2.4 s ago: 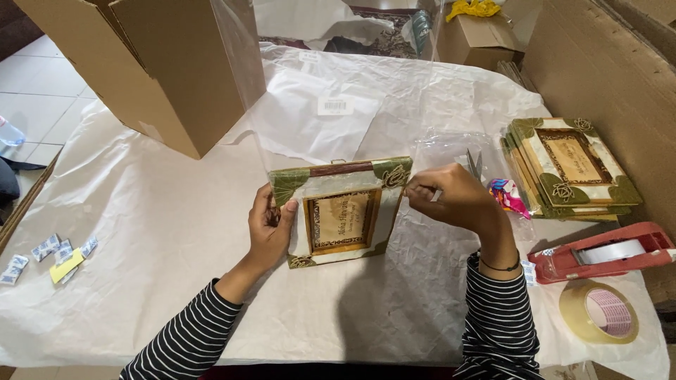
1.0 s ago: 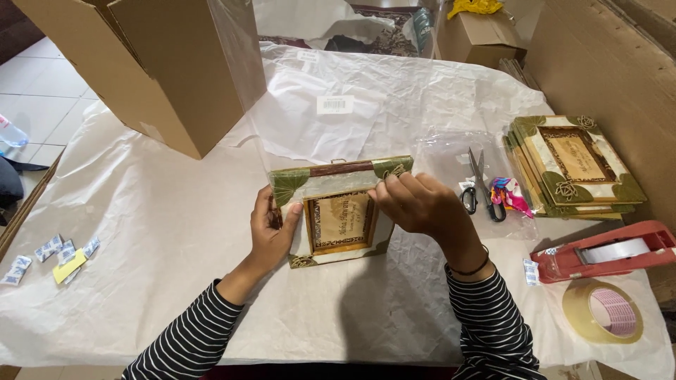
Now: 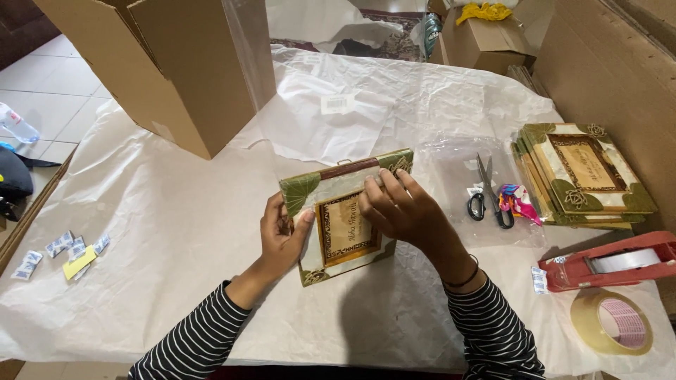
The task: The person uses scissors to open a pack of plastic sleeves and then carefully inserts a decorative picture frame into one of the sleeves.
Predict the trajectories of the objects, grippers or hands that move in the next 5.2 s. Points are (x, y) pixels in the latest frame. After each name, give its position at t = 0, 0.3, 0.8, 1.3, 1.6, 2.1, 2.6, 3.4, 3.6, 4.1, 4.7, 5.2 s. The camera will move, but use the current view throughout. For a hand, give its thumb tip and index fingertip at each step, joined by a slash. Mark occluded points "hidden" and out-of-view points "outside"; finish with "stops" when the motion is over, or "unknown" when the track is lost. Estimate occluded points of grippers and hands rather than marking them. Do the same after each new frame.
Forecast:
green and gold picture frame: (345, 220) (355, 220) (362, 224) (344, 218) (346, 219) (344, 215) (341, 213) (343, 215) (343, 215) (346, 218) (355, 219) (355, 219)
clear plastic sleeve with barcode: (336, 90) (337, 95) (357, 107) (330, 98) (331, 100) (328, 93) (324, 90) (334, 96) (333, 98) (335, 104) (368, 107) (370, 107)
left hand: (314, 213)/(298, 188) (327, 225)/(309, 200) (334, 240)/(318, 214) (304, 222)/(289, 200) (304, 223)/(290, 202) (304, 218)/(287, 196) (302, 217)/(286, 195) (291, 219)/(288, 204) (288, 220)/(288, 210) (293, 225)/(292, 215) (295, 207)/(303, 204) (292, 206)/(295, 216)
right hand: (366, 195)/(366, 193) (375, 196)/(374, 203) (348, 236)/(350, 235) (386, 182)/(395, 182) (388, 187)/(399, 189) (393, 184)/(397, 184) (404, 173)/(415, 180) (406, 190)/(424, 180) (409, 177)/(408, 166) (411, 178)/(408, 176) (425, 207)/(440, 206) (424, 210)/(435, 208)

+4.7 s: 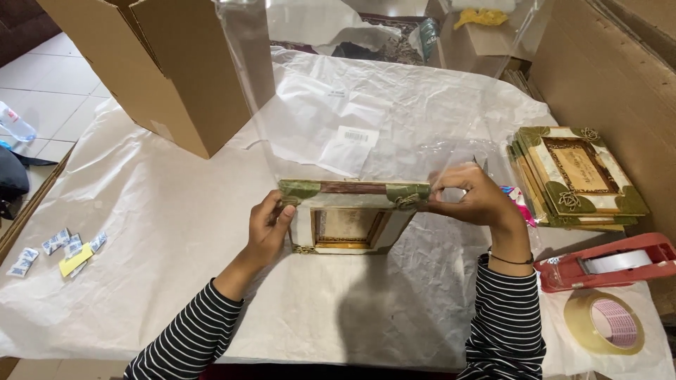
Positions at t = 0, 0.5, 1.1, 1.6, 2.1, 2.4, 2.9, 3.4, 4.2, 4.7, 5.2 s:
green and gold picture frame: (350, 218) (349, 219) (348, 216) (350, 215) (349, 214) (347, 216) (347, 218) (348, 219) (345, 233) (296, 270) (286, 282)
clear plastic sleeve with barcode: (362, 108) (365, 109) (366, 108) (366, 111) (364, 112) (364, 113) (363, 117) (363, 122) (367, 136) (169, 228) (137, 263)
left hand: (291, 206)/(298, 204) (287, 205)/(291, 215) (289, 198)/(294, 185) (289, 198)/(295, 191) (290, 199)/(297, 191) (293, 203)/(295, 189) (296, 204)/(297, 181) (296, 211)/(292, 181) (294, 203)/(282, 172) (309, 229)/(269, 196) unknown
right hand: (418, 207)/(432, 206) (417, 210)/(429, 208) (416, 209)/(425, 206) (416, 211)/(426, 207) (415, 211)/(426, 208) (406, 212)/(423, 205) (400, 211)/(404, 205) (401, 217)/(392, 194) (380, 259)/(366, 213) outside/(294, 253) (312, 362)/(270, 265)

